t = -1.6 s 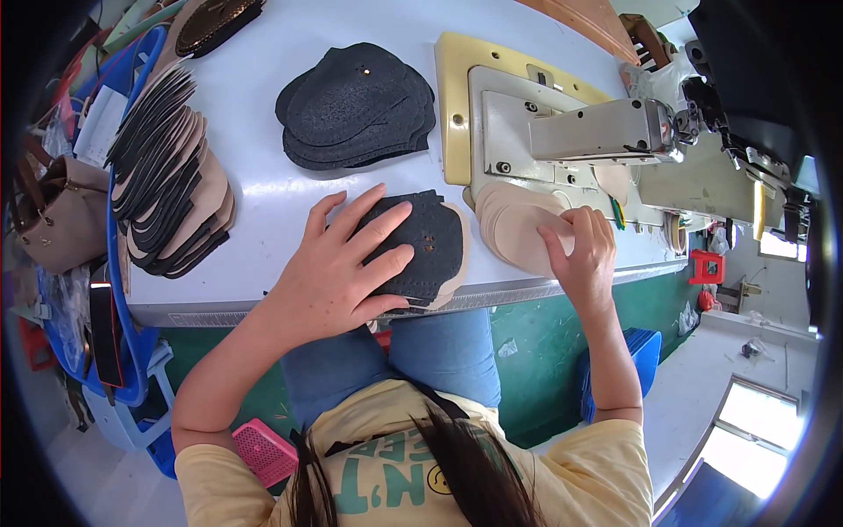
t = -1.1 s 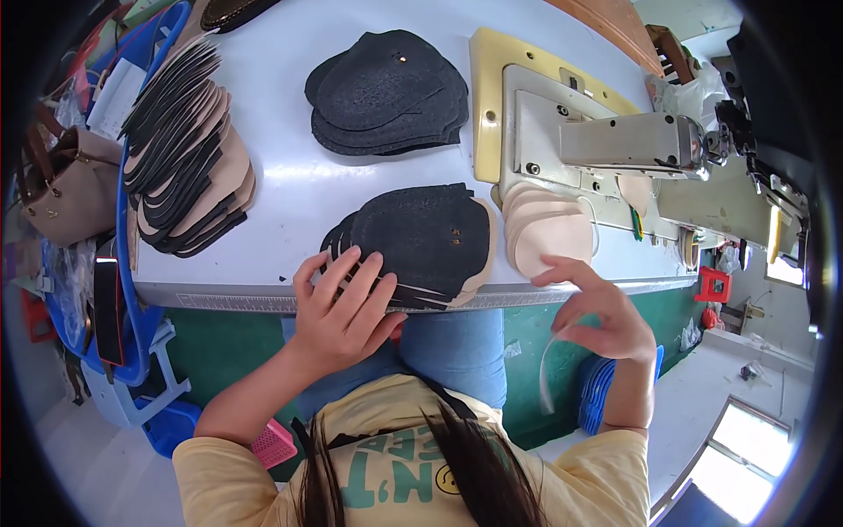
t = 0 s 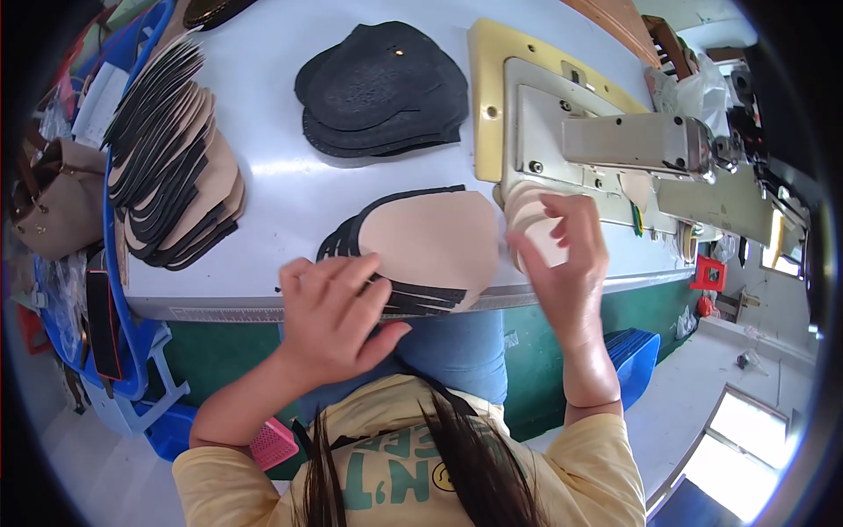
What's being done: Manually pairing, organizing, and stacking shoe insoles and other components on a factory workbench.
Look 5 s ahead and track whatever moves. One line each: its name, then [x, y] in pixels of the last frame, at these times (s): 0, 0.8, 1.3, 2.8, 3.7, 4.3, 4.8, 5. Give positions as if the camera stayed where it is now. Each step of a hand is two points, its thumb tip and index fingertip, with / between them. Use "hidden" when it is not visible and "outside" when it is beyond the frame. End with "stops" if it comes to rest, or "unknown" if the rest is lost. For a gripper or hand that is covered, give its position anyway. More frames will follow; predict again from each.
black-backed leather shoe upper: [373, 76] [384, 66] [424, 234] [407, 207] [407, 207] hidden hidden hidden
beige oval lining piece: hidden [548, 245] [548, 245] [443, 255] [429, 243] hidden hidden hidden
black-backed leather shoe upper: hidden hidden [375, 79] [375, 79] [386, 82] [431, 243] stops
left hand: [393, 312]/[383, 278] [370, 109]/[386, 83] [443, 300]/[427, 254] [405, 317]/[401, 294] [375, 131]/[386, 61] [435, 300]/[462, 248] [448, 301]/[448, 237] [447, 300]/[447, 238]
right hand: [520, 237]/[542, 203] [564, 230]/[576, 223] [561, 227]/[580, 233] [494, 234]/[491, 222] [558, 248]/[571, 223] [561, 239]/[576, 231] [570, 241]/[578, 229] [566, 240]/[578, 245]

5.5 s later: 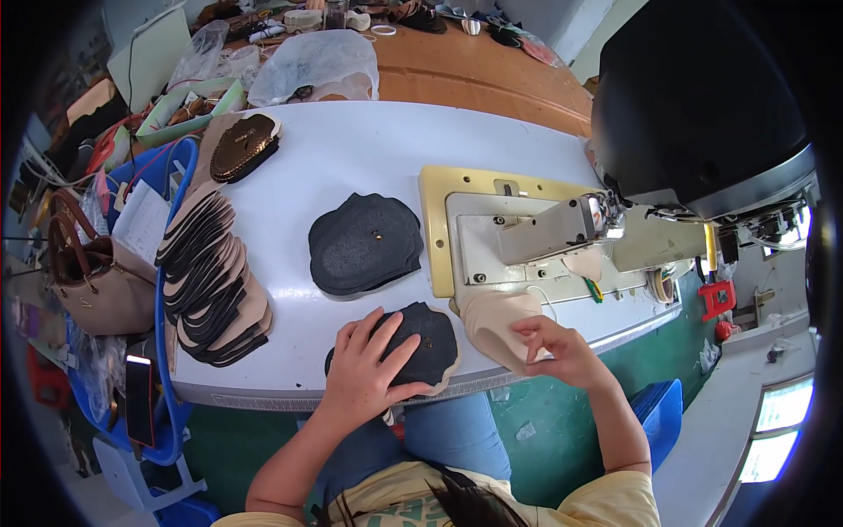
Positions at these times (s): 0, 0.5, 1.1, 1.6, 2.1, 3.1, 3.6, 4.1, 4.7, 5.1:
beige oval lining piece: [507, 345] [488, 355] [412, 347] [413, 340] [413, 340] hidden hidden hidden hidden hidden
black-backed leather shoe upper: [365, 241] [365, 241] [365, 241] [365, 241] [377, 232] [412, 342] [411, 342] [400, 313] stops
beige oval lining piece: hidden hidden hidden [508, 335] [508, 335] [508, 335] [508, 335] [516, 364] [424, 342] [415, 339]
left hand: [422, 388]/[415, 340] [403, 413]/[385, 379] [406, 411]/[391, 384] [373, 353]/[363, 324] [377, 279]/[368, 229] [428, 384]/[428, 334] [419, 382]/[425, 333] [415, 392]/[416, 355] [402, 399]/[396, 379] [402, 401]/[398, 378]
right hand: [524, 370]/[530, 359] [513, 338]/[507, 327] [438, 326]/[435, 310] [518, 326]/[527, 309] [530, 336]/[541, 314] [526, 327]/[539, 321] [539, 406]/[537, 400] [533, 332]/[526, 325] [462, 322]/[457, 308] [452, 323]/[449, 311]

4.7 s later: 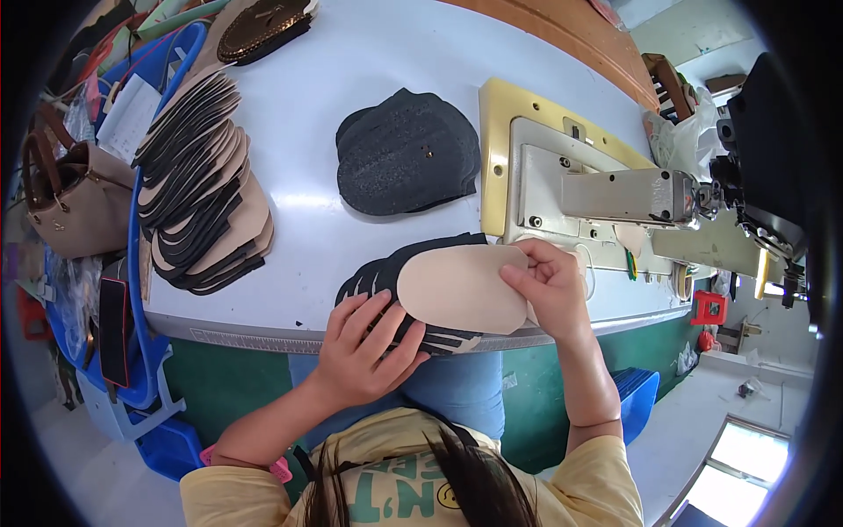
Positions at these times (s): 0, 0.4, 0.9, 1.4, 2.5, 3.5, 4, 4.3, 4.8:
black-backed leather shoe upper: [407, 152] [407, 152] [407, 152] [410, 139] [394, 294] [394, 294] [394, 294] [394, 294] hidden
beige oval lining piece: hidden hidden [549, 299] [548, 294] [464, 291] [459, 291] [459, 291] [459, 291] hidden
black-backed bronze leather shoe upper: hidden hidden hidden hidden [411, 146] [425, 143] [409, 152] [417, 173] [449, 282]
beige oval lining piece: hidden hidden hidden hidden hidden [549, 290] [549, 290] [549, 290] [555, 308]
left hand: [419, 349]/[419, 327] [419, 352]/[423, 327] [395, 280]/[398, 247] [391, 205]/[413, 164] [421, 352]/[422, 332] [430, 203]/[417, 142] [352, 159]/[390, 141] [371, 183]/[404, 166] [437, 342]/[468, 292]
right hand: [503, 270]/[499, 252] [494, 269]/[490, 254] [566, 293]/[577, 277] [564, 298]/[577, 286] [510, 275]/[505, 258] [567, 290]/[582, 276] [572, 284]/[572, 260] [571, 284]/[576, 274] [568, 348]/[576, 341]

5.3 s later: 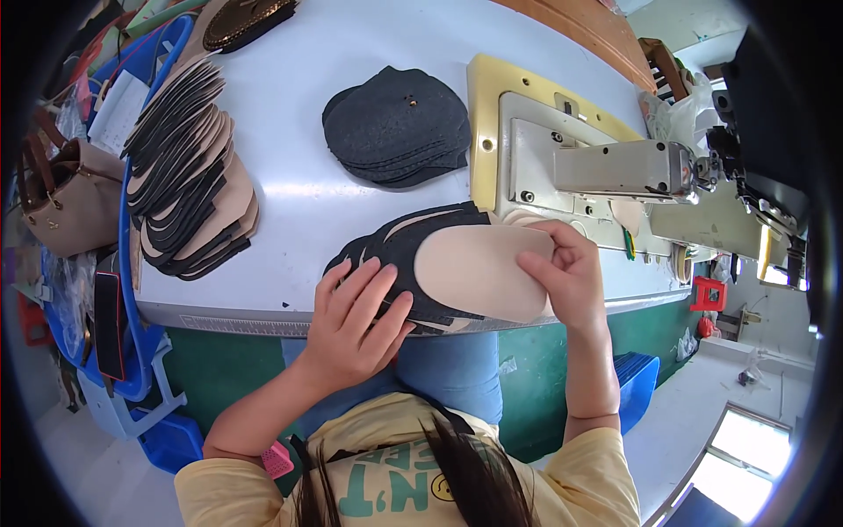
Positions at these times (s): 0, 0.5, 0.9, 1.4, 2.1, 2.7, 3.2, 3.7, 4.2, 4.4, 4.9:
beige oval lining piece: [483, 273] [460, 271] [455, 267] [449, 261] [449, 261] hidden hidden hidden hidden hidden hidden
black-backed leather shoe upper: [394, 119] [394, 119] [394, 119] [406, 115] [453, 195] [382, 256] stops
beige oval lining piece: hidden hidden hidden [543, 270] [558, 265] [483, 265] [463, 263] [454, 257] stops
black-backed leather shoe upper: hidden hidden hidden hidden [397, 120] [397, 120] [397, 120] [397, 120] [406, 123] [409, 125] [430, 129]
left hand: [401, 321]/[411, 295] [401, 319]/[411, 301] [392, 315]/[398, 305] [399, 164]/[399, 120] [417, 216]/[437, 191] [412, 325]/[414, 304] [408, 321]/[415, 307] [407, 333]/[397, 305] [418, 169]/[396, 97] [413, 158]/[397, 99] [408, 167]/[448, 132]
right hand: [520, 259]/[520, 232] [493, 255]/[493, 232] [481, 264]/[491, 235] [556, 278]/[570, 256] [596, 258]/[592, 251] [527, 243]/[521, 220] [505, 237]/[498, 221] [525, 237]/[538, 220] [562, 251]/[564, 230] [561, 249]/[566, 232] [556, 250]/[568, 250]

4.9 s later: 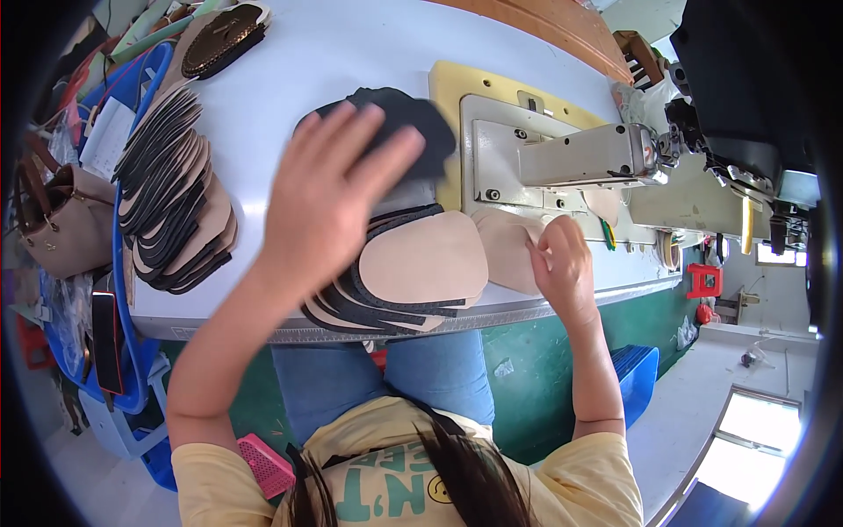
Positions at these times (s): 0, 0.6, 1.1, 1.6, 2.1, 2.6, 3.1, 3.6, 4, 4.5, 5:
black-backed leather shoe upper: [389, 138] [409, 262] [350, 258] [350, 258] [350, 258] [350, 258] [350, 258] hidden hidden hidden hidden
beige oval lining piece: [515, 256] [515, 256] [459, 270] [434, 265] [422, 257] [422, 257] [422, 257] hidden hidden hidden hidden
black-backed leather shoe upper: hidden [369, 137] [369, 137] [369, 137] [369, 137] [375, 134] [376, 134] [419, 265] [361, 258] stops
beige oval lining piece: hidden hidden hidden hidden hidden [519, 261] [519, 261] [523, 262] [529, 295] [442, 270] [434, 264]
left hand: [370, 176]/[405, 139] [415, 327]/[422, 278] [397, 338]/[395, 313] [398, 337]/[398, 315] [379, 331]/[369, 301] [380, 182]/[368, 125] [368, 161]/[363, 130] [402, 317]/[439, 285] [394, 321]/[404, 303] [394, 327]/[397, 310] [391, 324]/[394, 308]
right hand: [532, 246]/[544, 245] [560, 333]/[574, 320] [496, 241]/[509, 210] [465, 237]/[472, 204] [525, 232]/[536, 223] [534, 247]/[538, 226] [537, 246]/[540, 232] [539, 298]/[549, 292] [558, 280]/[552, 263] [478, 253]/[478, 226] [471, 252]/[483, 228]

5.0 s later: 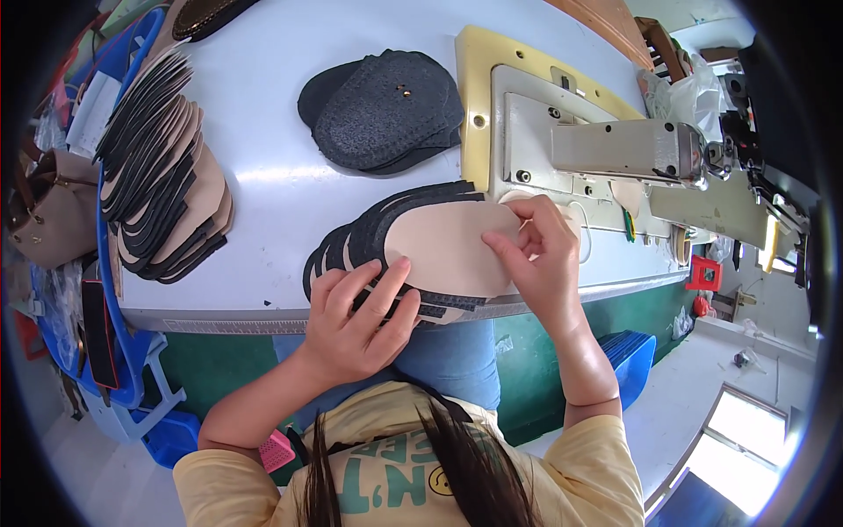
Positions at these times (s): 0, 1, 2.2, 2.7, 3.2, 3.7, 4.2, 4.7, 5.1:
stack of paired dark and beige shoe pieces: [402, 257] [402, 257] [402, 257] [402, 257] [402, 257] [404, 254] [440, 256] [436, 282] outside
black-backed leather shoe upper: [386, 109] [394, 104] [468, 224] [391, 232] [391, 232] [391, 232] hidden hidden hidden
beige oval lining piece: hidden [541, 249] [564, 289] [508, 255] [469, 248] [455, 243] hidden hidden hidden
left hand: [404, 312]/[410, 296] [390, 150]/[387, 101] [412, 244]/[471, 226] [408, 319]/[417, 287] [412, 316]/[420, 291] [404, 322]/[429, 271] [392, 303]/[396, 241] [412, 325]/[441, 250] outside
right hand: [492, 236]/[506, 210] [560, 240]/[570, 229] [579, 304]/[575, 291] [544, 249]/[543, 225] [508, 243]/[508, 221] [507, 242]/[527, 205] [468, 330]/[491, 224] [431, 309]/[482, 236] [561, 247]/[565, 231]

